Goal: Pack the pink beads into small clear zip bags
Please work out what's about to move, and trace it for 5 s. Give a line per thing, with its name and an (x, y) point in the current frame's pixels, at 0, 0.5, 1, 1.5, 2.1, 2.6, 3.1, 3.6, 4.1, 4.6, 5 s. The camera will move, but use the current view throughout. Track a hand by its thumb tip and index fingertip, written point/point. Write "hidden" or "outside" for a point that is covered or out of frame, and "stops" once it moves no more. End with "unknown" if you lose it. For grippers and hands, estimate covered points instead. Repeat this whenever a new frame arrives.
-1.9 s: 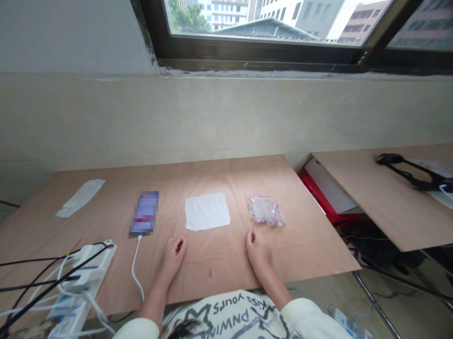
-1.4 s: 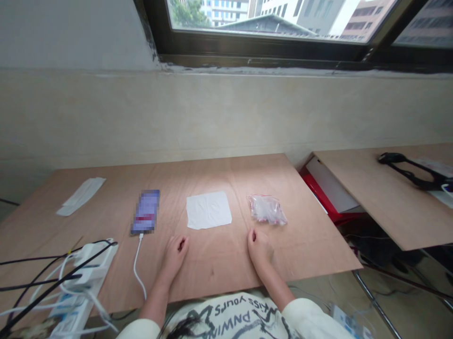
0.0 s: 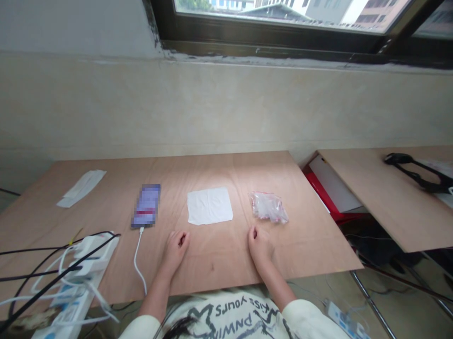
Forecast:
small clear zip bag: hidden hidden hidden hidden (282, 210) (217, 215) (209, 226) (207, 221) (206, 228) stops
left hand: (189, 235)/(188, 242) (189, 235)/(189, 241) (189, 234)/(189, 241) (189, 234)/(189, 241) (188, 234)/(189, 239) (207, 213)/(210, 216) (203, 228)/(203, 231) (209, 232)/(203, 236) (202, 228)/(198, 235) (202, 228)/(205, 218) (199, 224)/(201, 216)
right hand: (254, 228)/(253, 235) (254, 228)/(253, 236) (254, 228)/(253, 236) (265, 223)/(263, 233) (288, 210)/(287, 209) (233, 223)/(223, 219) (226, 230)/(217, 227) (205, 227)/(209, 233) (213, 231)/(218, 237) (216, 230)/(219, 232) (212, 222)/(209, 224)

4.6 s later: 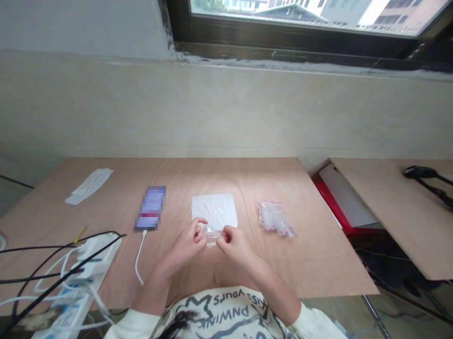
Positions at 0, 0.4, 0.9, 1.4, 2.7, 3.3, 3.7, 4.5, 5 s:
small clear zip bag: (212, 235) (212, 237) (201, 220) (202, 221) (204, 216) (206, 213) (206, 213) (206, 212) (213, 218)
left hand: (206, 238)/(209, 227) (203, 234)/(205, 224) (194, 219)/(193, 223) (192, 221)/(193, 223) (199, 212)/(194, 214) (200, 208)/(196, 210) (201, 208)/(196, 210) (200, 207)/(196, 209) (198, 223)/(198, 218)
right hand: (220, 240)/(223, 243) (216, 232)/(214, 234) (212, 219)/(212, 219) (213, 220)/(214, 223) (213, 217)/(217, 221) (214, 215)/(216, 220) (215, 214)/(217, 221) (216, 214)/(217, 221) (228, 208)/(227, 211)

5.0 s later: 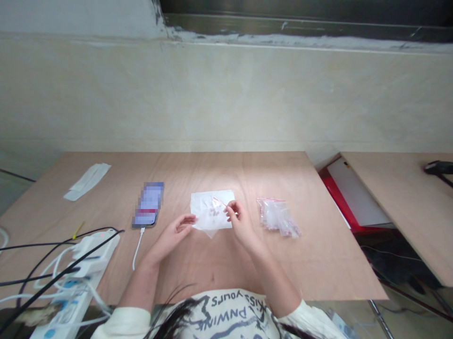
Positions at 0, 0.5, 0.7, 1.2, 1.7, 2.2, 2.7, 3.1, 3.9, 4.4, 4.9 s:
small clear zip bag: (212, 218) (212, 236) (216, 234) (216, 239) (218, 236) (214, 241) (212, 221) (193, 181) (195, 178) stops
small clear zip bag: hidden hidden hidden hidden hidden hidden hidden hidden (285, 223) (261, 221) (215, 244)
left hand: (195, 223)/(196, 218) (209, 220)/(210, 221) (209, 221)/(210, 224) (213, 226)/(213, 230) (211, 223)/(211, 225) (205, 224)/(205, 227) (206, 228)/(205, 221) (195, 189)/(190, 186) (195, 192)/(197, 185) (215, 205)/(217, 208) (212, 234)/(210, 239)
right hand: (228, 208)/(226, 211) (225, 219)/(225, 222) (225, 220)/(227, 225) (220, 223)/(222, 229) (219, 223)/(221, 225) (221, 225)/(222, 230) (231, 209)/(228, 207) (292, 215)/(295, 211) (295, 223)/(292, 223) (269, 224)/(265, 224) (225, 235)/(220, 238)

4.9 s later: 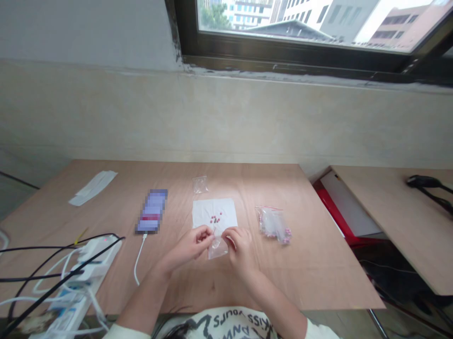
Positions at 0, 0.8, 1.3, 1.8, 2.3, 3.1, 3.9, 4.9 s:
small clear zip bag: (218, 246) (219, 239) (222, 238) (222, 235) (214, 239) (201, 228) (202, 226) (204, 221)
left hand: (215, 236)/(213, 242) (222, 239)/(220, 236) (224, 236)/(222, 230) (222, 239)/(225, 232) (205, 228)/(209, 231) (188, 225)/(190, 228) (192, 222)/(188, 223) (196, 216)/(193, 218)
right hand: (227, 238)/(222, 240) (222, 235)/(224, 246) (223, 232)/(225, 241) (223, 239)/(221, 240) (216, 229)/(216, 229) (212, 225)/(214, 228) (214, 224)/(216, 227) (217, 221)/(218, 227)

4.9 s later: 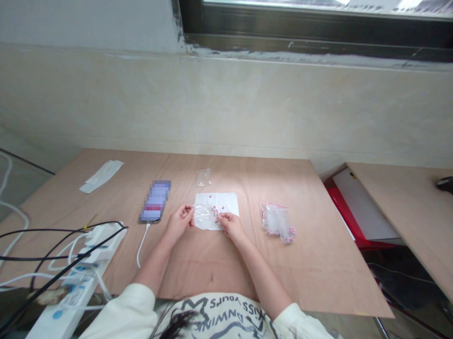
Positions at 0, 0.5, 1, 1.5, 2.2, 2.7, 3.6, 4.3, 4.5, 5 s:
small clear zip bag: (205, 215) (206, 214) (207, 218) (213, 232) (216, 227) (214, 238) (215, 229) (200, 183) (202, 177) (202, 178)
left hand: (196, 210)/(193, 211) (198, 210)/(195, 211) (198, 220)/(195, 220) (210, 219)/(212, 220) (212, 216)/(211, 220) (216, 223)/(215, 228) (210, 216)/(209, 222) (200, 191)/(198, 187) (201, 178)/(196, 173) (195, 193)/(194, 189)
right hand: (217, 215)/(218, 221) (219, 214)/(221, 218) (221, 214)/(223, 217) (225, 221)/(225, 215) (225, 215)/(226, 218) (218, 224)/(219, 226) (223, 219)/(227, 224) (266, 208)/(270, 203) (286, 219)/(292, 218) (281, 222)/(283, 223)

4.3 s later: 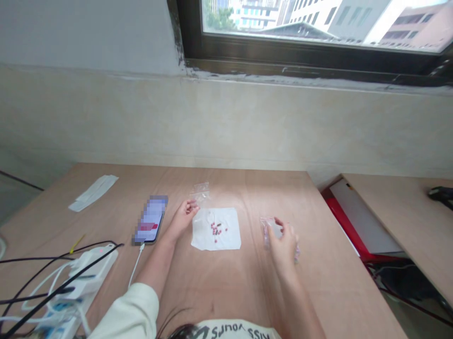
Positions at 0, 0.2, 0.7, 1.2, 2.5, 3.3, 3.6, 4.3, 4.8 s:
small clear zip bag: hidden hidden (281, 239) (239, 241) (216, 243) (221, 246) (210, 242) (200, 242) (198, 243)
left hand: (200, 208)/(197, 203) (200, 194)/(195, 188) (194, 211)/(193, 206) (222, 242)/(225, 243) (210, 237)/(206, 241) (208, 240)/(212, 238) (200, 237)/(199, 240) (191, 240)/(188, 241) (188, 240)/(186, 240)
right hand: (269, 226)/(272, 220) (290, 236)/(295, 234) (284, 240)/(286, 240) (253, 247)/(246, 239) (221, 240)/(222, 246) (221, 237)/(219, 239) (218, 233)/(220, 233) (210, 240)/(213, 243) (212, 240)/(214, 243)

